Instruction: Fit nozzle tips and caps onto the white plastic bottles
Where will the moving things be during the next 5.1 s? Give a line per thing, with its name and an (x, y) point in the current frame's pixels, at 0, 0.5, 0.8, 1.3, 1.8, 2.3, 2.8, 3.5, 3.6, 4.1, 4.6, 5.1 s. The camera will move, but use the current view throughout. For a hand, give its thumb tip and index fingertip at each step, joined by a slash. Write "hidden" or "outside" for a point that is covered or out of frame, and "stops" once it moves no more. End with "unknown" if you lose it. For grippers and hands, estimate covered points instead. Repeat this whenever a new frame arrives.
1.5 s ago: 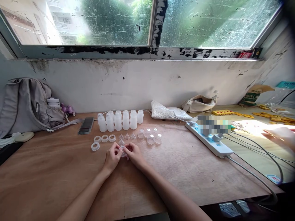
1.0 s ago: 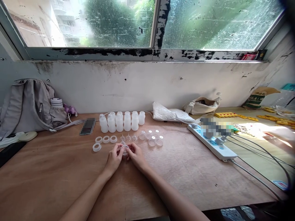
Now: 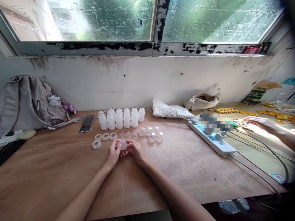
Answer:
white screw collar with clear nozzle tip: (123, 145) (122, 148) (120, 150) (119, 150) (122, 150) (122, 147) (124, 150) (122, 147) (122, 147) (121, 146) (121, 141) (115, 139)
white plastic bottle: (142, 115) (142, 115) (142, 115) (142, 115) (142, 115) (142, 115) (142, 115) (142, 115) (142, 115) (147, 115) (135, 142) (128, 143)
left hand: (123, 142)/(123, 142) (120, 142)/(124, 145) (120, 145)/(122, 149) (118, 142)/(121, 147) (121, 143)/(124, 145) (126, 151)/(125, 143) (127, 153)/(127, 146) (126, 152)/(122, 146) (126, 152)/(123, 146) (126, 149)/(122, 144) (123, 144)/(121, 138) (118, 141)/(115, 136)
right hand: (128, 142)/(124, 142) (125, 148)/(125, 150) (122, 149)/(124, 154) (122, 149)/(124, 154) (126, 145)/(129, 150) (129, 143)/(128, 145) (129, 144)/(128, 145) (144, 119)/(142, 112) (145, 117)/(143, 109) (147, 113)/(148, 110) (134, 140)/(138, 131) (129, 147)/(128, 136)

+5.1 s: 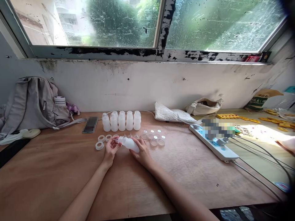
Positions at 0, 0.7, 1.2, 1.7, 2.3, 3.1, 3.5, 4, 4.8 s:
white screw collar with clear nozzle tip: (118, 141) (118, 141) (121, 142) (122, 144) (121, 147) (121, 149) (124, 145) (122, 147) (124, 142)
left hand: (121, 143)/(119, 138) (123, 144)/(120, 138) (125, 147)/(121, 140) (124, 145)/(122, 142) (122, 142)/(123, 145) (123, 144)/(123, 148) (124, 145)/(123, 139) (124, 144)/(124, 141) (121, 141)/(123, 139)
right hand: (132, 149)/(131, 138) (134, 149)/(136, 138) (137, 142)/(137, 141) (136, 145)/(137, 140) (136, 150)/(137, 143) (135, 150)/(135, 145) (137, 142)/(137, 144) (136, 145)/(136, 144) (137, 143)/(136, 140)

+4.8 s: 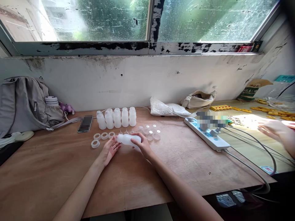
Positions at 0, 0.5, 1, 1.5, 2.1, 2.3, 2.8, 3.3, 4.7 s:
white screw collar with clear nozzle tip: (119, 139) (110, 148) (112, 146) (112, 145) (111, 144) (112, 145) (113, 146) (114, 143) (121, 134)
white plastic bottle: (130, 140) (120, 151) (120, 151) (119, 158) (119, 153) (119, 153) (120, 158) (120, 155) (120, 148)
left hand: (115, 138)/(118, 136) (115, 141)/(112, 141) (116, 141)/(116, 140) (116, 145)/(117, 142) (121, 145)/(118, 144) (118, 143)/(119, 142) (119, 146)/(119, 144) (117, 140)/(121, 140) (119, 140)/(125, 140)
right hand: (131, 139)/(131, 136) (118, 157)/(120, 149) (120, 158)/(120, 146) (117, 162)/(116, 159) (116, 163)/(115, 146) (116, 163)/(115, 150) (116, 166)/(116, 159) (117, 155)/(116, 154) (149, 133)/(149, 130)

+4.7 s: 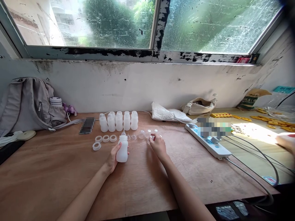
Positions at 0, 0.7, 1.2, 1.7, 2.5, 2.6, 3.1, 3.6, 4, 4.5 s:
white screw collar with clear nozzle tip: (124, 138) (133, 145) (135, 148) (136, 151) (135, 157) (135, 157) (134, 159) (135, 151) (134, 148) (137, 147)
white plastic bottle: (122, 152) (125, 158) (127, 160) (126, 160) (123, 159) (123, 159) (122, 161) (125, 154) (126, 154) (129, 154)
clear dome cap: (151, 141) (149, 137) (140, 143) (140, 149) (138, 156) (138, 156) (137, 158) (139, 150) (138, 146) (140, 143)
left hand: (122, 143)/(127, 144) (129, 148)/(132, 151) (131, 151)/(134, 153) (131, 153)/(131, 149) (118, 143)/(121, 146) (119, 143)/(122, 147) (120, 146)/(122, 150) (123, 146)/(124, 146) (124, 146)/(126, 149) (128, 147)/(129, 146)
right hand: (151, 138)/(151, 135) (151, 130)/(150, 133) (142, 136)/(141, 138) (140, 141)/(140, 145) (134, 149)/(131, 152) (134, 148)/(130, 151) (130, 150)/(126, 154) (139, 139)/(131, 144) (140, 138)/(134, 142) (143, 137)/(137, 143)

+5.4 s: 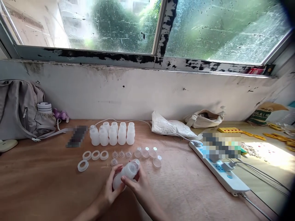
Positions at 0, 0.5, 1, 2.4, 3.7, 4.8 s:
white screw collar with clear nozzle tip: (132, 168) (146, 124) (141, 125) stops
white plastic bottle: (123, 177) (143, 129) (139, 132) stops
clear dome cap: (136, 165) (147, 121) (142, 122) stops
white screw collar ring: (83, 166) (83, 166) (83, 166) (82, 163) (120, 167) (122, 168)
clear nozzle tip: (114, 161) (114, 161) (114, 161) (114, 162) (123, 165) (122, 167)
left hand: (124, 181)/(123, 166) (122, 183)/(122, 167) (123, 185)/(123, 170) (85, 163)/(83, 153) (121, 170)/(123, 162) (122, 172)/(122, 166)
right hand: (123, 178)/(128, 165) (142, 128)/(146, 122) (138, 130)/(142, 125) (114, 165)/(115, 162) (127, 166)/(127, 163) (123, 169)/(123, 166)

